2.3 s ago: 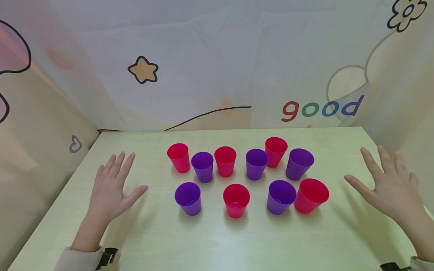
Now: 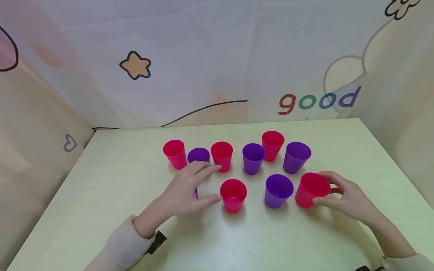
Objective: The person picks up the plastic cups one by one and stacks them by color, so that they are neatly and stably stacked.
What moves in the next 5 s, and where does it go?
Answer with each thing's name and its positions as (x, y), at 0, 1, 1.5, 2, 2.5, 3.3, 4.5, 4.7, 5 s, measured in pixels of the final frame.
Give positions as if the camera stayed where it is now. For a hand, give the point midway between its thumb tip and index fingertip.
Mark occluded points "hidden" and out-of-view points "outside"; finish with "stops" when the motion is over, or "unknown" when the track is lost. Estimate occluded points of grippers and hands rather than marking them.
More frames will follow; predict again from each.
red plastic cup: (312, 190) (326, 192) (326, 192) (327, 193) (327, 193) (327, 193) (326, 193) (326, 194) (324, 197)
red plastic cup: (233, 195) (233, 195) (234, 195) (235, 190) (237, 179) (257, 163) (310, 161) (316, 163) (326, 168)
left hand: (222, 179) (235, 186) (237, 187) (237, 184) (238, 175) (257, 160) (306, 156) (312, 156) (322, 161)
right hand: (309, 184) (324, 186) stops

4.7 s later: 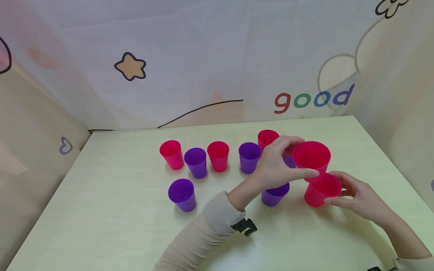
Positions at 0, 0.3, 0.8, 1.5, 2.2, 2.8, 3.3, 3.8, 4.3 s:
red plastic cup: (321, 191) (320, 194) (319, 194) (301, 188) (321, 192) (327, 194) stops
red plastic cup: (311, 160) (321, 165) (326, 183) (305, 179) (326, 185) (334, 187) stops
left hand: (306, 154) (317, 158) (314, 164) (278, 151) (254, 144) (253, 138) (261, 136) (265, 138) (267, 139)
right hand: (319, 183) (320, 184) (320, 186) (299, 178) (318, 185) (325, 187) stops

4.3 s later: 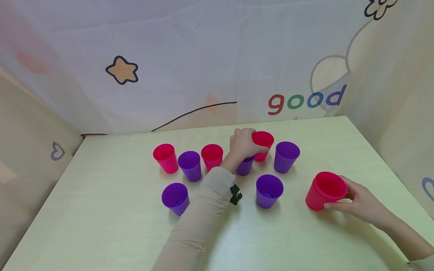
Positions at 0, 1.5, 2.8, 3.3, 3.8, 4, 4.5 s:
red plastic cup: (262, 145) (263, 134) (288, 141) (304, 149) (326, 158) (332, 162) (332, 169)
left hand: (261, 140) (261, 130) (285, 138) (299, 146) (320, 153) (325, 158) (325, 163)
right hand: (319, 189) (333, 182) stops

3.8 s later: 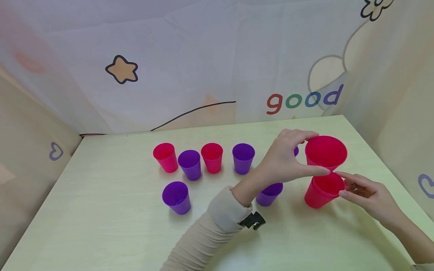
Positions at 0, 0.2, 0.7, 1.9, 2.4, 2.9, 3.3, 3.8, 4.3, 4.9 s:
red plastic cup: (325, 155) (330, 159) (330, 167) (330, 176) (330, 179) stops
left hand: (318, 151) (323, 155) (323, 161) (324, 170) (322, 170) (311, 165) (304, 162) (283, 148) (245, 136) (219, 136)

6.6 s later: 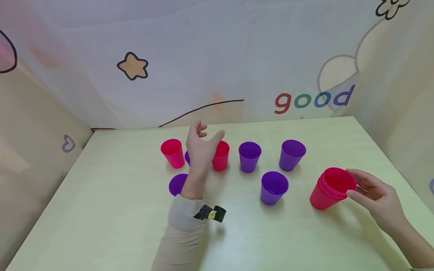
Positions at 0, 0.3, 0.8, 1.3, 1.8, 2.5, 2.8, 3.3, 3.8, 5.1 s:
red plastic cup: (221, 156) (221, 156) (220, 150) (222, 147) (229, 142) (253, 144) (275, 148) (309, 152) (332, 151) (344, 163)
left hand: (216, 128) (218, 138) (220, 144) (223, 140) (230, 136) (253, 133) (275, 136) (307, 140) (328, 139) (341, 150)

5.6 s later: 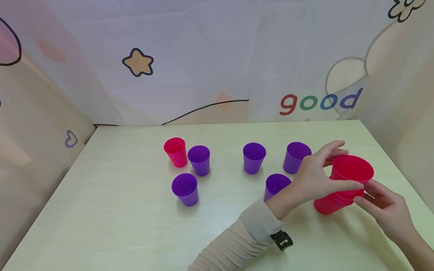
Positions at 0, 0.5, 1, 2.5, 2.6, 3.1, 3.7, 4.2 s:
red plastic cup: (351, 174) (349, 179) (348, 182) stops
left hand: (345, 159) (343, 166) (340, 170) (273, 156) (266, 156) (227, 154) (185, 152) (170, 151)

